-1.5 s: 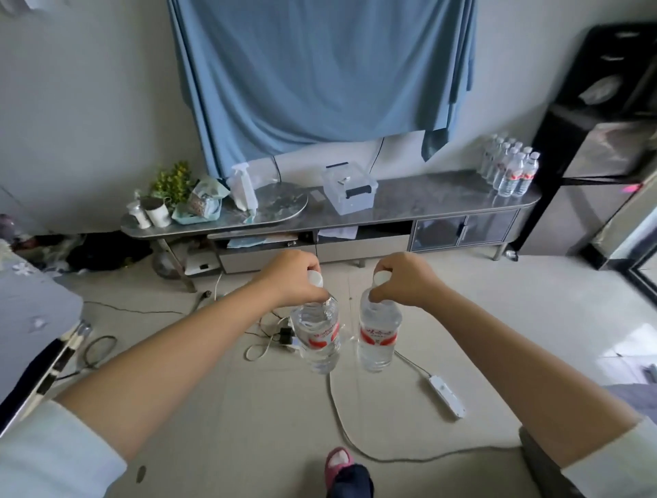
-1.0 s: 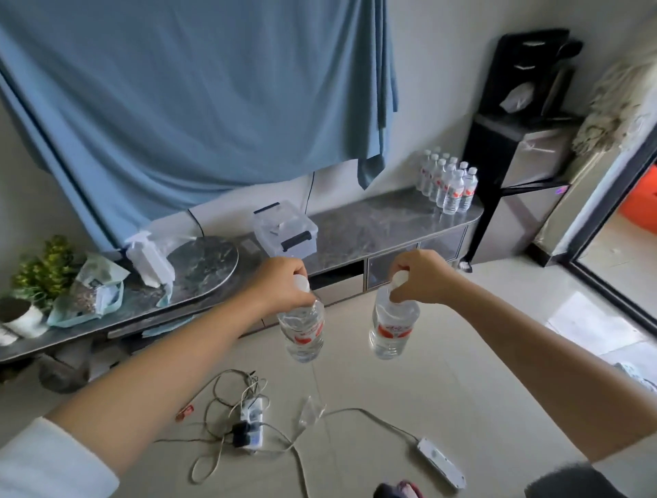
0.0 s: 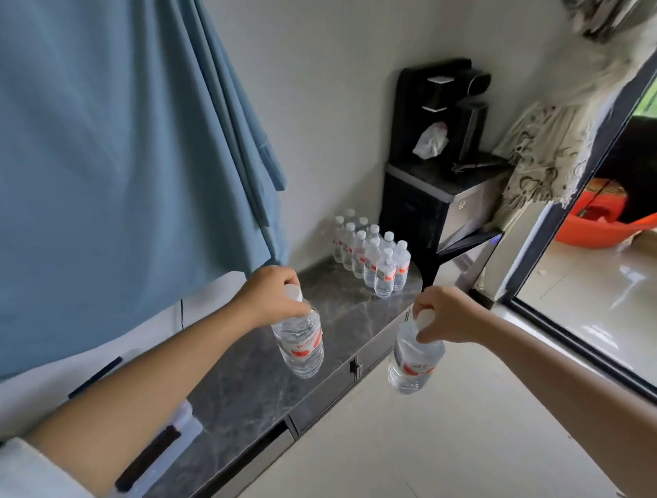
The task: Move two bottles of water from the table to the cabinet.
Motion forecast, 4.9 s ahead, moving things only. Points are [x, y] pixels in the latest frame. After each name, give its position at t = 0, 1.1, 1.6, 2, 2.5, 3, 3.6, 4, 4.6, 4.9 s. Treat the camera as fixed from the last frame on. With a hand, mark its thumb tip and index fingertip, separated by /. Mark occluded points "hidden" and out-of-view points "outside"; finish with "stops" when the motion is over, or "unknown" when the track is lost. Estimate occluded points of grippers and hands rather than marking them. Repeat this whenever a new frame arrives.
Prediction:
clear water bottle with red label: [299, 337] [400, 173] [385, 192] [376, 206] [372, 212] stops
clear water bottle with red label: [416, 355] [446, 191] [410, 204] [399, 218] [399, 228] [395, 226] [380, 220] stops
left hand: [308, 304]/[298, 296] [396, 166]/[388, 163] [385, 190]/[379, 188] [376, 204]/[370, 203] [372, 211]/[367, 210] [370, 212]/[365, 211] [367, 213]/[365, 209] [347, 220]/[342, 215] [349, 221]/[338, 218] [346, 221]/[336, 221]
right hand: [418, 335]/[413, 322] [445, 190]/[448, 180] [412, 199]/[411, 203] [401, 216]/[399, 217] [402, 227]/[398, 226] [397, 225]/[395, 225] [383, 219]/[381, 220] [378, 218]/[377, 218] stops

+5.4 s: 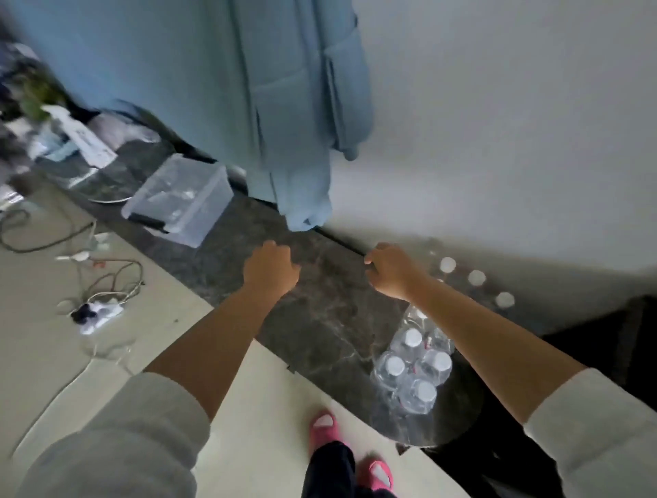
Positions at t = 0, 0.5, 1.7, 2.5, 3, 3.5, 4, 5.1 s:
left hand: [289, 260]/[279, 257] outside unknown
right hand: [371, 265]/[367, 262] [58, 328]/[76, 333] outside unknown

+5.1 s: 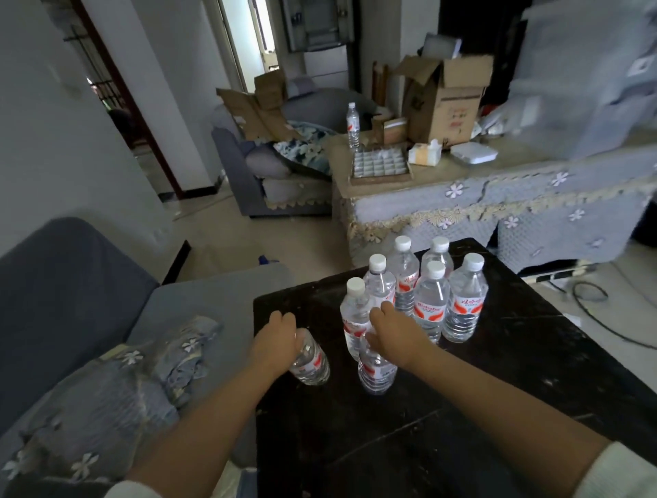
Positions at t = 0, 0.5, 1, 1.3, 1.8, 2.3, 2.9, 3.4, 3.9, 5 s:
clear water bottle with red label: [307, 358] [384, 409] outside outside outside hidden hidden hidden hidden hidden
clear water bottle with red label: [377, 365] [528, 472] outside hidden hidden hidden hidden hidden hidden hidden
left hand: [299, 328]/[290, 326] [407, 383]/[405, 374] outside outside unknown
right hand: [366, 330]/[368, 313] [526, 438]/[521, 418] outside unknown

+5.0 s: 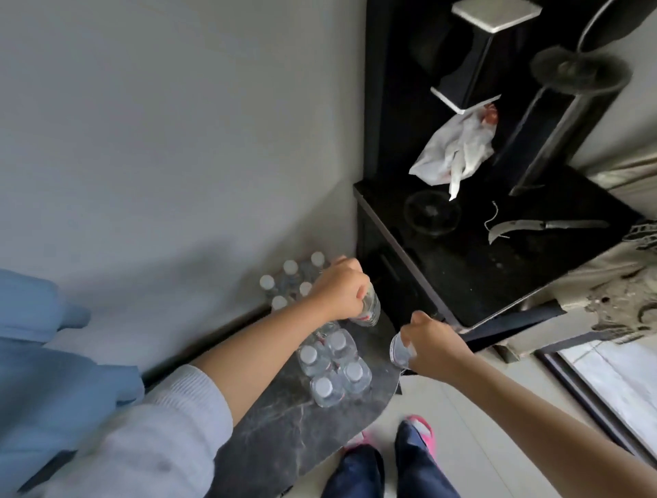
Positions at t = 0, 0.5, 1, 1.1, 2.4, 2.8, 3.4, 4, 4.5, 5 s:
clear water bottle with red label: [364, 304] [365, 297] [356, 307] [356, 307] [349, 306] [349, 306] [349, 306] hidden hidden hidden
clear water bottle with red label: [402, 350] [394, 336] [395, 331] [392, 333] [354, 333] [357, 332] [372, 349] hidden hidden hidden
left hand: [348, 294]/[354, 297] [351, 297]/[360, 297] [349, 307]/[352, 302] [347, 308]/[352, 303] [303, 345]/[296, 328] [306, 344]/[299, 325] [228, 466]/[216, 461] unknown
right hand: [412, 347]/[406, 340] [401, 338]/[391, 337] [400, 341]/[389, 333] [403, 342]/[390, 334] [360, 328]/[348, 325] [364, 328]/[350, 322] [339, 370]/[319, 361] unknown

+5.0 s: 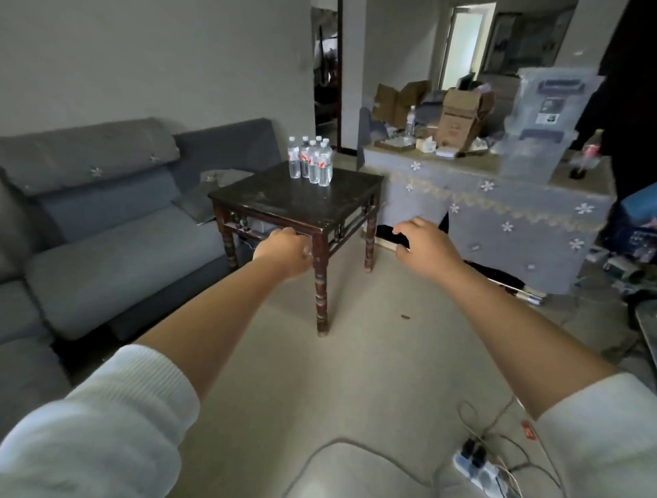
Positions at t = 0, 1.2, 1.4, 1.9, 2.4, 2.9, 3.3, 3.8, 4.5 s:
clear water bottle with red label: [313, 163] [313, 163] [313, 163] [313, 163] [311, 167] [313, 171] [312, 169] [326, 186] [369, 246]
clear water bottle with red label: [325, 164] [325, 164] [325, 164] [325, 164] [322, 169] [323, 172] [324, 174] [330, 198] [339, 277]
left hand: [304, 254]/[303, 247] [250, 141]/[250, 140] [263, 131]/[262, 131] [281, 129]/[282, 129] [303, 144]/[311, 141] [310, 147]/[313, 147] [310, 147]/[311, 147] [318, 156]/[322, 156] [364, 208]/[369, 206]
right hand: [401, 244]/[396, 231] [302, 136]/[304, 133] [309, 130]/[311, 129] [313, 135]/[315, 136] [312, 147]/[321, 142] [314, 151]/[319, 150] [315, 147]/[322, 148] [317, 162]/[326, 164] [342, 231]/[343, 229]

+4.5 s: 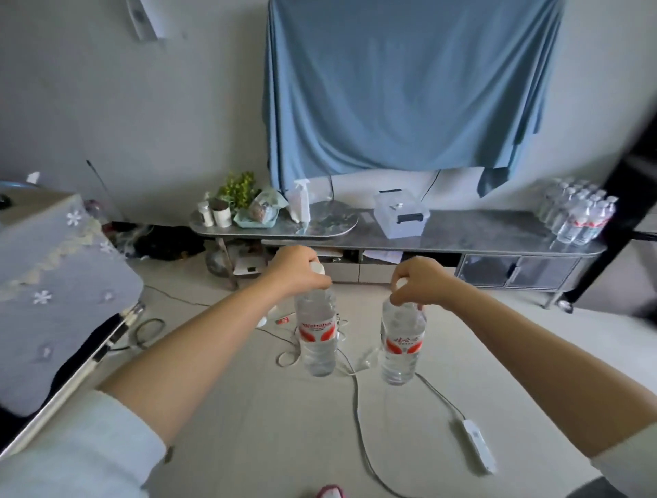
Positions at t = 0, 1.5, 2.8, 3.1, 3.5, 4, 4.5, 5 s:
clear water bottle with red label: [316, 324] [513, 185] [569, 200] [559, 204] [547, 205] [545, 208] [544, 207] [538, 205]
clear water bottle with red label: [402, 337] [579, 208] [641, 208] [623, 213] [616, 213] stops
left hand: [327, 281]/[320, 276] [531, 158]/[527, 149] [582, 180]/[585, 174] [571, 186]/[575, 178] [558, 188]/[562, 179] [554, 191]/[559, 183] [555, 190]/[557, 185] [550, 188]/[548, 188]
right hand: [390, 301]/[392, 294] [583, 184]/[584, 183] [652, 197]/[646, 200] [634, 206]/[628, 206] [621, 210]/[619, 206] [618, 212]/[613, 213] [594, 190]/[590, 191] [579, 188]/[574, 186]

